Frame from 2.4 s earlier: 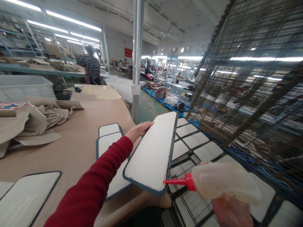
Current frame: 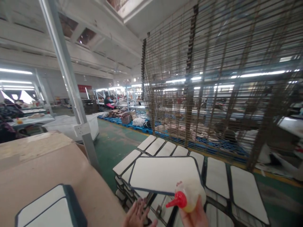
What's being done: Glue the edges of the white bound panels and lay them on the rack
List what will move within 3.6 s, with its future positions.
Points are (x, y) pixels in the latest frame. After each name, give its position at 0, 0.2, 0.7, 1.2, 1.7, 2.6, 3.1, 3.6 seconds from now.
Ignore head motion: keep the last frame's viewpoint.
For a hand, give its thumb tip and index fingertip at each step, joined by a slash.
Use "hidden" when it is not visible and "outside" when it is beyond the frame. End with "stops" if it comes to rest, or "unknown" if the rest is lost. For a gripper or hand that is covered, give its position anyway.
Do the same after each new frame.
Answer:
translucent glue bottle with red nozzle: (189, 197) (192, 199) (196, 187) (200, 172) (189, 168) (193, 183) (195, 187) (195, 187)
white panel with dark binding: (163, 175) (167, 178) (144, 192) (110, 204) (91, 214) (97, 209) (96, 208) (95, 204)

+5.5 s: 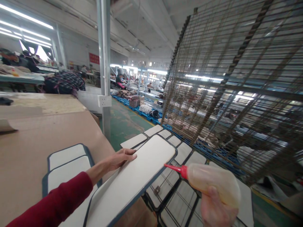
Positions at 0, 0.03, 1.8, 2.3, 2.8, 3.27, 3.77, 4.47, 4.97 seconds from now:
translucent glue bottle with red nozzle: hidden hidden (206, 196) (202, 201) (186, 208) (196, 159) (174, 194) (192, 159) (182, 153)
white panel with dark binding: (133, 178) (132, 179) (142, 175) (145, 169) (143, 165) (144, 173) (148, 168) (146, 178) (140, 177)
left hand: (138, 158)/(142, 157) (138, 158)/(142, 157) (147, 151)/(145, 152) (147, 148)/(145, 148) (146, 144)/(142, 145) (150, 150)/(149, 150) (148, 154)/(152, 149) (149, 160)/(152, 156) (143, 159)/(146, 155)

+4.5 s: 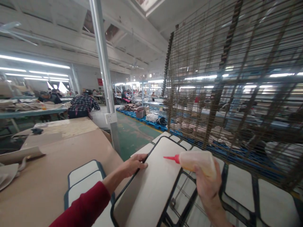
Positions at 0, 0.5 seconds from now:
translucent glue bottle with red nozzle: (196, 161) (184, 157)
right hand: (192, 166)/(204, 158) (178, 164)/(192, 155)

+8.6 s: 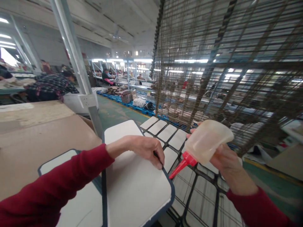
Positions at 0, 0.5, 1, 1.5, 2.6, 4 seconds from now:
translucent glue bottle with red nozzle: hidden (207, 136) (209, 143) (205, 145) (207, 148) (202, 155)
white panel with dark binding: (135, 180) (127, 184) (138, 186) (143, 187) (132, 194) (112, 193)
left hand: (162, 171)/(163, 174) (154, 174)/(157, 175) (164, 176)/(166, 175) (172, 182)/(173, 180) (160, 174)/(159, 173) (142, 154)/(134, 158)

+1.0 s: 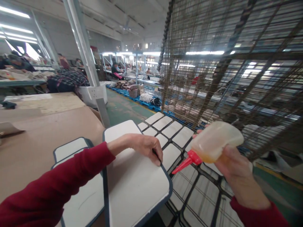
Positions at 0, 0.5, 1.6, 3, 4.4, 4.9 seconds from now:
translucent glue bottle with red nozzle: (214, 143) (209, 144) (211, 147) (205, 154) (208, 159) (210, 162)
white panel with dark binding: (135, 177) (139, 179) (128, 183) (110, 180) (110, 172) (109, 178)
left hand: (162, 171)/(164, 170) (169, 178)/(171, 175) (157, 168)/(157, 167) (141, 147)/(134, 150) (134, 139)/(128, 144) (132, 135)/(128, 139)
right hand: (228, 143)/(214, 125) (220, 146)/(205, 130) (221, 151)/(207, 130) (208, 155)/(208, 134) (204, 165)/(201, 149) (203, 162)/(210, 157)

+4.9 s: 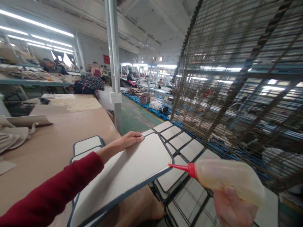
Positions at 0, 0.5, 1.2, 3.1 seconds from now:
translucent glue bottle with red nozzle: (226, 178) (219, 172) (211, 165) (210, 175)
white panel with dark binding: (124, 177) (132, 179) (130, 179) (137, 182)
left hand: (148, 139)/(142, 143) (147, 141)/(142, 144) (144, 142)/(140, 146) (146, 136)/(147, 136)

